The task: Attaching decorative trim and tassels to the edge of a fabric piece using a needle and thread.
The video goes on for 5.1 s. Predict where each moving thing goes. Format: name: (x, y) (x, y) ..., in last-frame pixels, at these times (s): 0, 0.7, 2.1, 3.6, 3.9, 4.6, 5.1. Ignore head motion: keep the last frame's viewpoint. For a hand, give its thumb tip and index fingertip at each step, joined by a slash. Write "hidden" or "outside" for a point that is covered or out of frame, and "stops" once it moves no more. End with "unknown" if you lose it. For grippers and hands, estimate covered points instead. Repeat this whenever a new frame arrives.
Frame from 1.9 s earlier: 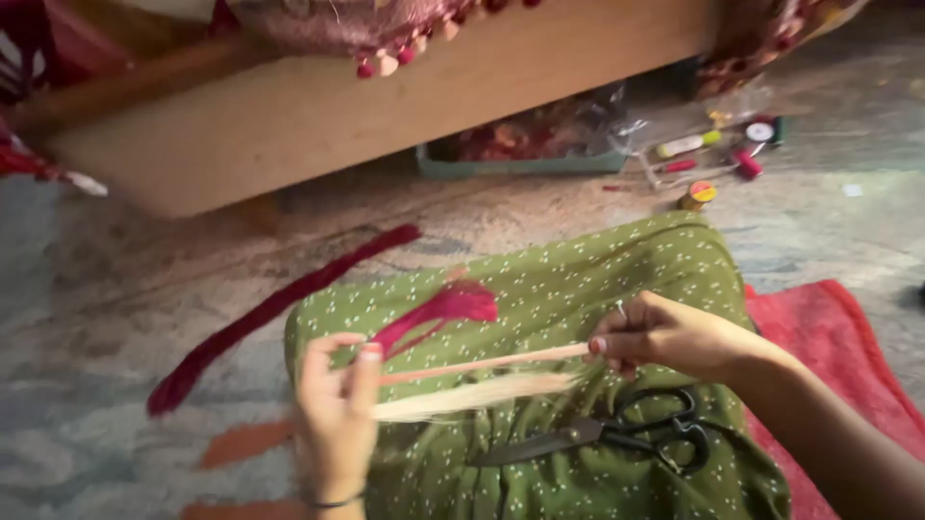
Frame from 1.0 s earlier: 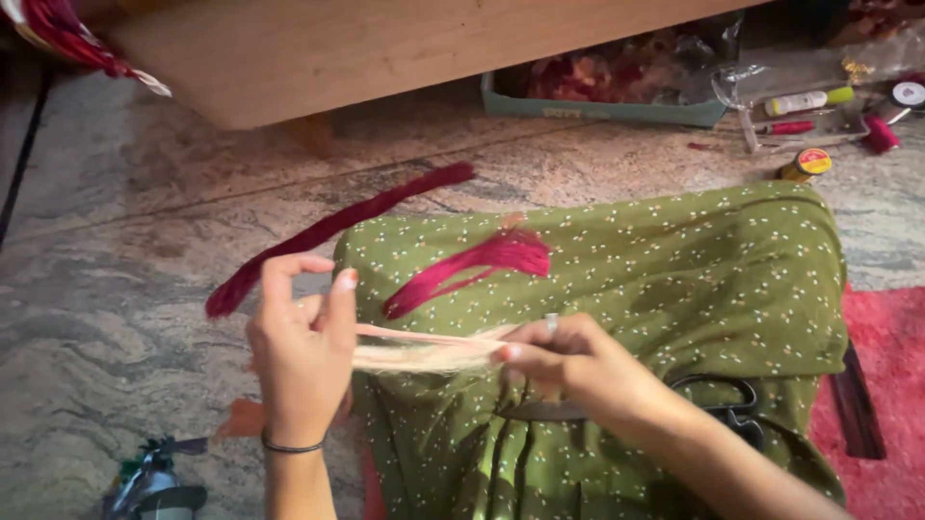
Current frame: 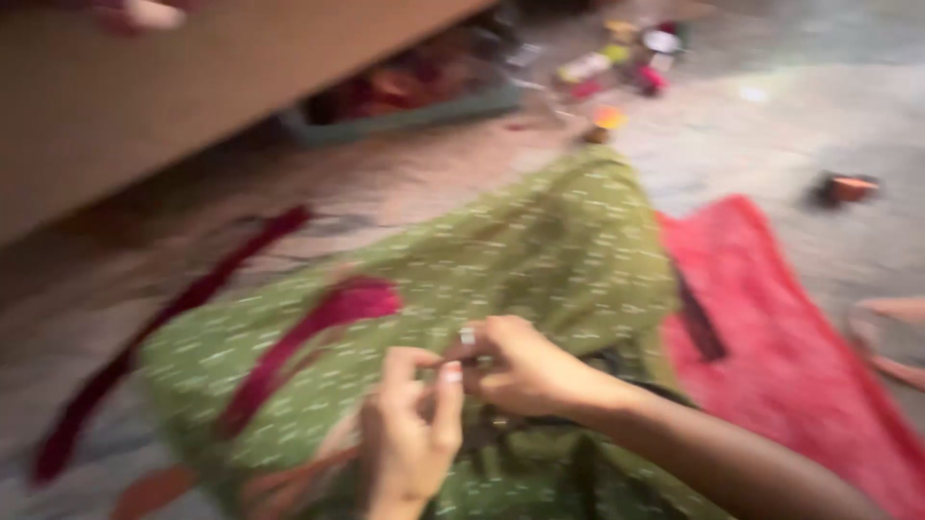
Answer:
peach silk thread bundle: (318, 465) hidden (353, 364) (302, 425) (294, 425) (292, 443) (299, 440)
left hand: (452, 369)/(434, 364) (485, 345)/(496, 331) (448, 232)/(453, 229) (396, 268)/(407, 272) (385, 277)/(397, 278) (402, 261)/(402, 244) (424, 261)/(431, 264)
right hand: (462, 378)/(449, 368) (524, 314)/(514, 309) (513, 207)/(503, 191) (425, 271)/(429, 264) (416, 284)/(414, 271) (442, 257)/(442, 258) (440, 261)/(435, 248)

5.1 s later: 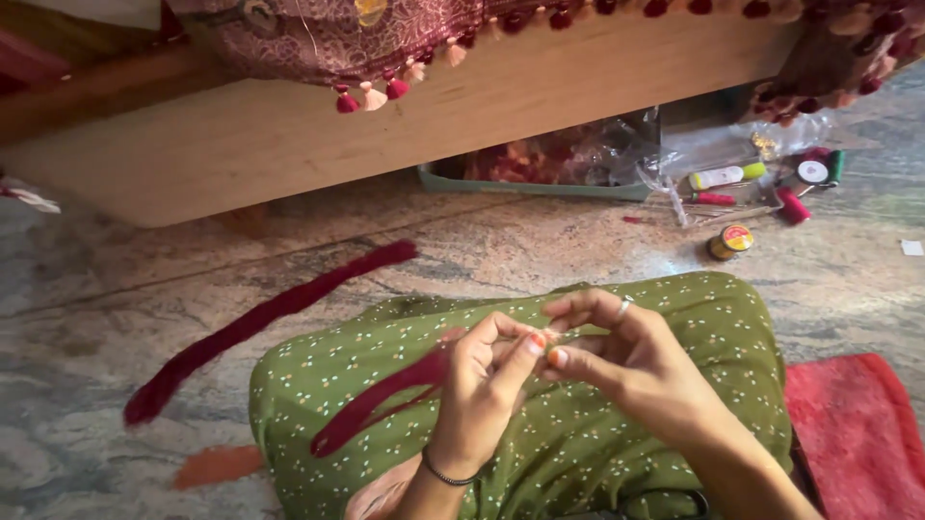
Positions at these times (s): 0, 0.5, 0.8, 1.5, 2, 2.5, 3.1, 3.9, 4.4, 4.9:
peach silk thread bundle: (387, 491) (403, 497) (431, 479) (441, 469) (448, 453) (457, 438) (616, 321) (666, 332) (672, 356) (605, 376)
sewing needle: hidden hidden hidden (589, 338) (592, 319) (604, 306) (727, 275) (708, 340) (780, 321) (773, 316)
left hand: (538, 339)/(542, 342) (590, 379)/(566, 353) (601, 341)/(585, 332) (576, 329)/(574, 332) (562, 328)/(543, 315) (562, 337)/(554, 344) (551, 350)/(544, 356) (627, 343)/(622, 326) (637, 375)/(641, 380) (411, 411)/(401, 406)
right hand: (558, 347)/(551, 329) (592, 358)/(582, 360) (612, 330)/(605, 340) (603, 350)/(601, 341) (608, 334)/(607, 319) (618, 319)/(615, 310) (733, 285)/(732, 283) (719, 359)/(726, 350) (791, 336)/(793, 331) (792, 333)/(793, 318)

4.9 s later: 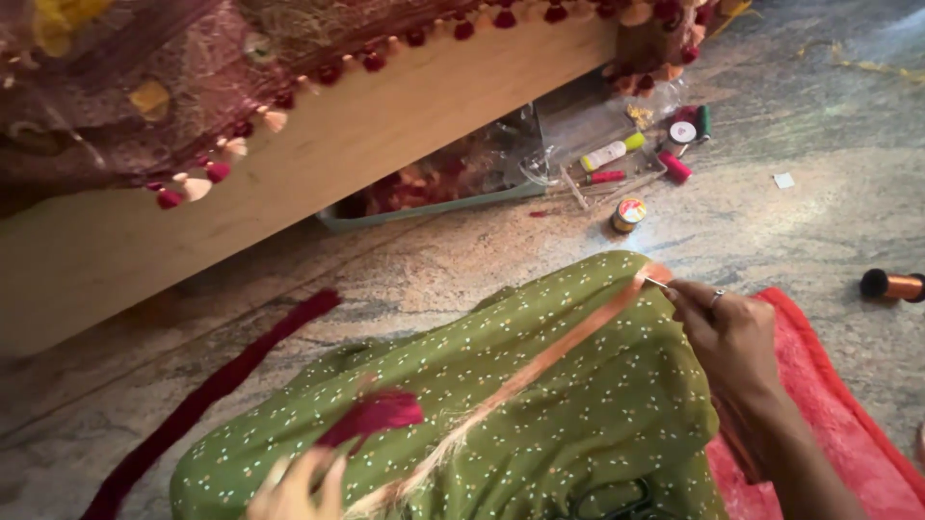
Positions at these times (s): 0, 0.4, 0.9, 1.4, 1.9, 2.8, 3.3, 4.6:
peach silk thread bundle: (520, 378) (601, 302) (542, 362) (590, 307) (685, 273) hidden hidden hidden
sewing needle: (658, 283) (612, 323) (541, 432) hidden hidden hidden hidden hidden
left hand: (341, 462)/(331, 460) (602, 310)/(600, 323) (576, 290)/(582, 294) (582, 267)/(583, 273) (733, 146)/(730, 109) (856, 354)/(862, 329) (838, 366)/(859, 362) (463, 162)/(450, 169)
right hand: (676, 296)/(676, 280) (626, 331)/(627, 317) (575, 454)/(561, 430) (673, 273)/(658, 274) (767, 165)/(779, 135) (636, 228)/(633, 206) (626, 233)/(632, 214) outside

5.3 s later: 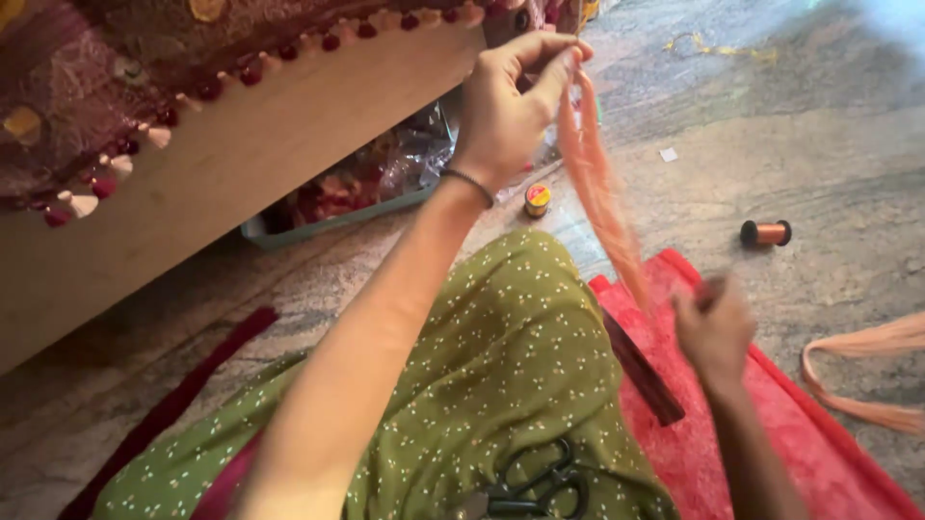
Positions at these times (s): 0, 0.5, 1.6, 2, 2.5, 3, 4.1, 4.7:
peach silk thread bundle: (596, 188) (566, 205) (556, 278) (534, 309) (516, 318) (510, 312) (509, 297) (494, 309)
dark brown comb: (643, 370) (681, 237) hidden hidden (501, 283) (599, 203) (601, 195) (576, 217)
left hand: (580, 60)/(594, 59) (547, 266)/(555, 265) (503, 333)/(513, 335) (491, 337)/(501, 342) (465, 358)/(474, 363) (443, 355)/(454, 356) (450, 345)/(453, 332) (420, 354)/(421, 343)
right hand: (667, 290)/(694, 288) (675, 280)/(671, 282) (576, 293)/(567, 285) (593, 269)/(588, 259) (574, 292)/(559, 275) (610, 254)/(605, 248) (612, 248)/(610, 238) (599, 250)/(594, 242)

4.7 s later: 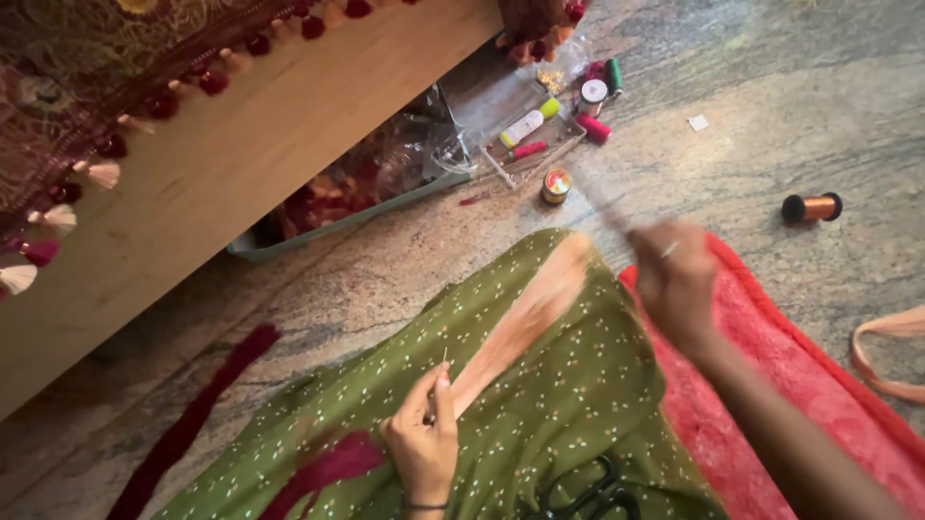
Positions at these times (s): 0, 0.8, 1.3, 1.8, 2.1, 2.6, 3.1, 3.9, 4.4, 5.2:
peach silk thread bundle: (520, 321) (548, 312) (652, 211) (568, 318) (544, 330) (537, 341) (516, 353) (438, 396) (280, 449) outside
dark brown comb: (610, 214) (771, 261) (874, 291) (673, 273) (663, 269) (647, 263) (574, 327) hidden hidden hidden
sewing needle: (445, 355) hidden hidden hidden hidden hidden hidden hidden (220, 325) outside
left hand: (442, 378)/(442, 364) (482, 314)/(493, 310) (607, 215)/(626, 205) (512, 369)/(526, 360) (490, 392)/(505, 382) (453, 396)/(459, 373) (425, 403)/(422, 384) (392, 390)/(420, 371) (213, 406)/(216, 369) (68, 491)/(91, 463)

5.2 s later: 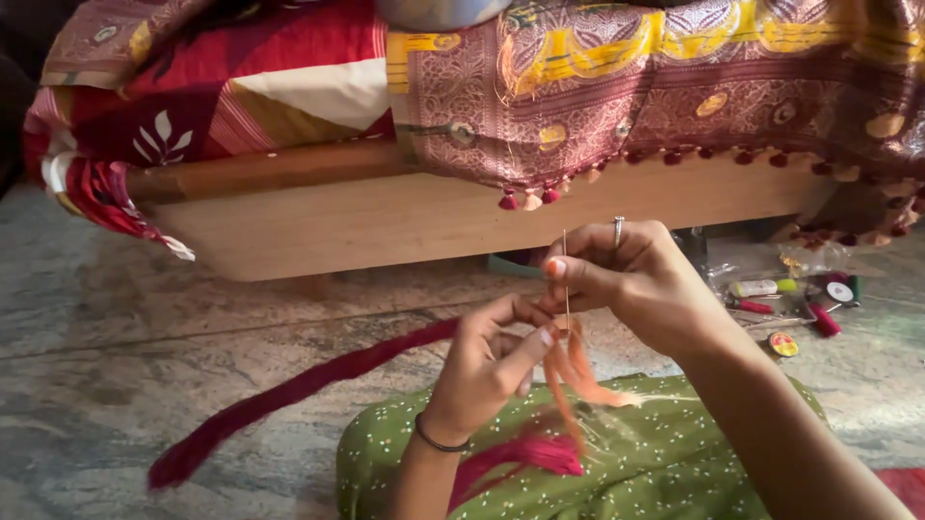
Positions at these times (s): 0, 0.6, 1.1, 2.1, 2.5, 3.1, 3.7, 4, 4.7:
peach silk thread bundle: (572, 376) (665, 307) (529, 325) (513, 297) (496, 292) (503, 310) (516, 300) (518, 318) (515, 218)
maroon and gold saree with tassels: (636, 94) (636, 94) (610, 127) (598, 138) (605, 139) (600, 135) (605, 124) (602, 124) (568, 153)
left hand: (550, 337)/(551, 328) (508, 324)/(513, 293) (484, 236)/(488, 236) (486, 238)/(495, 239) (489, 240)/(495, 244) (488, 213)/(514, 238) (511, 231)/(519, 223) (503, 224)/(511, 224) (497, 255)/(519, 239)
right hand: (556, 267)/(548, 273) (779, 168)/(737, 176) (516, 300)/(512, 292) (502, 256)/(500, 248) (508, 250)/(520, 222) (514, 241)/(498, 243) (524, 214)/(515, 206) (520, 210)/(512, 198) (586, 42)/(577, 38)

